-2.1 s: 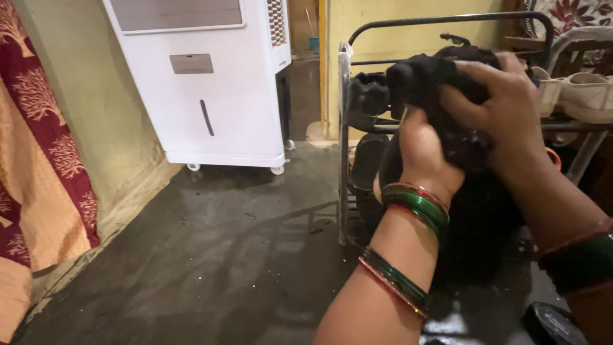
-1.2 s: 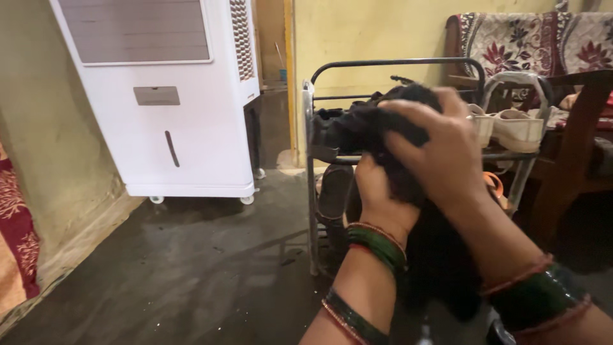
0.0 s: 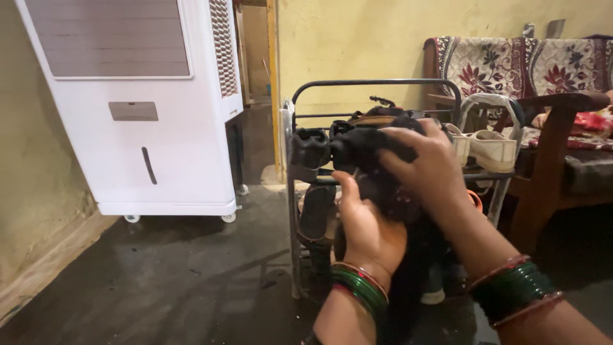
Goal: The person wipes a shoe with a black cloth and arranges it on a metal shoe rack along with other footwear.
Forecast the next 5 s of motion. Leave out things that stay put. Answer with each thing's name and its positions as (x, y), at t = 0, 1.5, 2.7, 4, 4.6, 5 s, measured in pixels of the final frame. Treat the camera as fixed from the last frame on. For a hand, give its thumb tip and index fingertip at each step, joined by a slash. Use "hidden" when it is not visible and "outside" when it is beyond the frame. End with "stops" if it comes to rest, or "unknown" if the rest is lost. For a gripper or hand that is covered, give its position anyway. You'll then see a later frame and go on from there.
black cloth: (395, 177) (466, 182) (453, 218) (429, 215) (427, 187) (425, 245)
dark slip-on shoe with white stripes: (359, 196) (417, 188) (402, 190) (375, 225) (374, 218) (372, 199)
left hand: (334, 172)/(376, 152) (361, 170)/(433, 157) (387, 180)/(416, 169) (380, 170)/(419, 157) (376, 167)/(414, 146) (369, 165)/(412, 161)
right hand: (381, 155)/(386, 127) (482, 146)/(475, 143) (453, 203)/(444, 199) (421, 200)/(428, 178) (423, 158)/(428, 136) (414, 211)/(410, 199)

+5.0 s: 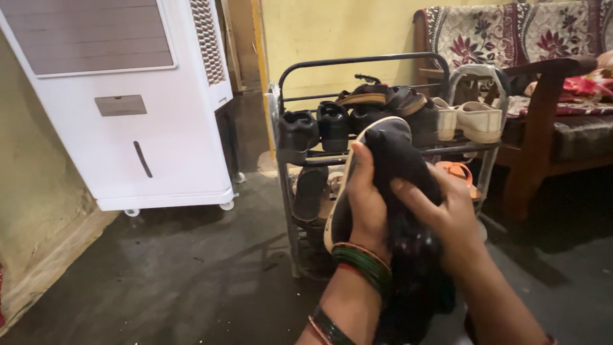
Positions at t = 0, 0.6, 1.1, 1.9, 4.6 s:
black cloth: (410, 220) (406, 245) (397, 302) hidden hidden
dark slip-on shoe with white stripes: (356, 177) (373, 164) (393, 174) (440, 179) hidden
left hand: (351, 143)/(394, 137) (368, 143)/(395, 134) (368, 156)/(380, 145) (440, 183)/(458, 175) (387, 202)/(382, 189)
right hand: (398, 188)/(394, 175) (412, 219)/(403, 205) (404, 243)/(408, 245) (461, 202)/(465, 185) unknown

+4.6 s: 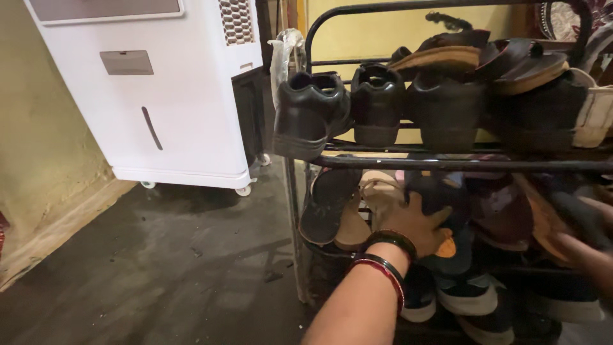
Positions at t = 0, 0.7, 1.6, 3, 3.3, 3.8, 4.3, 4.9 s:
dark slip-on shoe with white stripes: hidden (481, 193) (483, 190) (486, 192) (483, 190) (479, 201) (475, 201) (393, 191)
left hand: (452, 233)/(446, 207) (465, 258)/(440, 211) (471, 262)/(444, 208) (467, 264)/(441, 210) (466, 262)/(441, 208) (466, 262)/(438, 206) (460, 269)/(435, 206) (384, 223)/(376, 200)

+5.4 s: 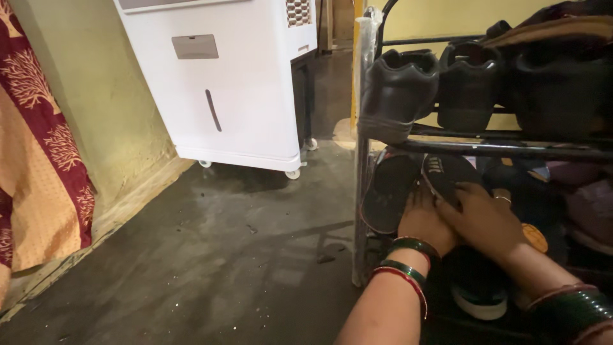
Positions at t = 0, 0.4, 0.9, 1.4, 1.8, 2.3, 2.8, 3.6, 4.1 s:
dark slip-on shoe with white stripes: (452, 180) (456, 186) (475, 222) (468, 317) (497, 327) (540, 334) (478, 302) (460, 301) outside
left hand: (458, 219)/(440, 184) (449, 221)/(443, 194) (455, 267)/(455, 241) (439, 336)/(438, 307) (445, 313)/(448, 296) (501, 304)/(496, 271) (433, 268)/(427, 244) (486, 284)/(480, 254) outside/(605, 136)
right hand: (441, 209)/(448, 196) (455, 228)/(439, 205) (476, 291)/(476, 253) outside outside outside outside/(490, 336) (507, 317)/(504, 306) outside

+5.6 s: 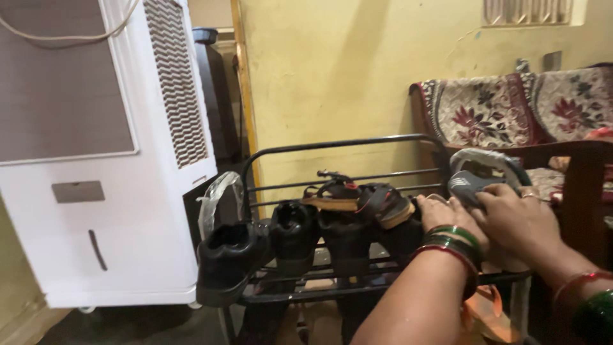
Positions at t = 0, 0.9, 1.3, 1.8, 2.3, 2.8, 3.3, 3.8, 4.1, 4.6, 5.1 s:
left hand: (477, 230)/(454, 196) (467, 241)/(450, 204) (472, 262)/(465, 215) (494, 264)/(469, 213) (491, 340)/(471, 283) outside outside outside outside outside outside
right hand: (474, 213)/(479, 197) (469, 219)/(474, 185) (483, 213)/(492, 177) (479, 223)/(484, 183) (476, 300)/(475, 269) outside/(478, 334) outside outside outside outside outside

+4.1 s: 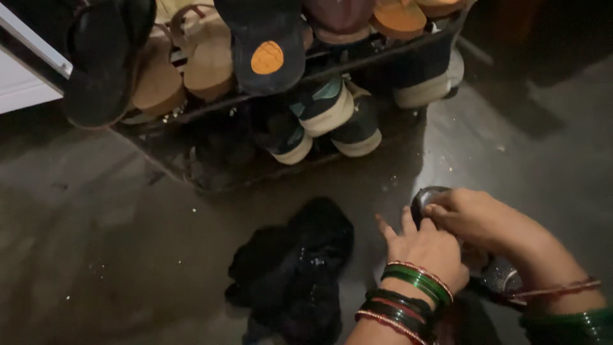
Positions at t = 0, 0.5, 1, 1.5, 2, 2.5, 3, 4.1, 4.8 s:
dark slip-on shoe with white stripes: (469, 311) (469, 311) (485, 289) (454, 281) (397, 257) (346, 230) (222, 200) hidden hidden
left hand: (462, 271)/(439, 244) (484, 311)/(459, 271) (463, 300)/(451, 272) (422, 248)/(428, 220) (377, 216)/(383, 201) (348, 206)/(360, 176) (258, 164)/(253, 145) outside outside
right hand: (426, 209)/(431, 216) (439, 222)/(451, 230) (442, 223)/(452, 235) (440, 241)/(418, 217) (385, 230)/(379, 179) (348, 211)/(357, 167) (312, 167)/(348, 120) (7, 25)/(57, 49) (261, 168)/(246, 175)

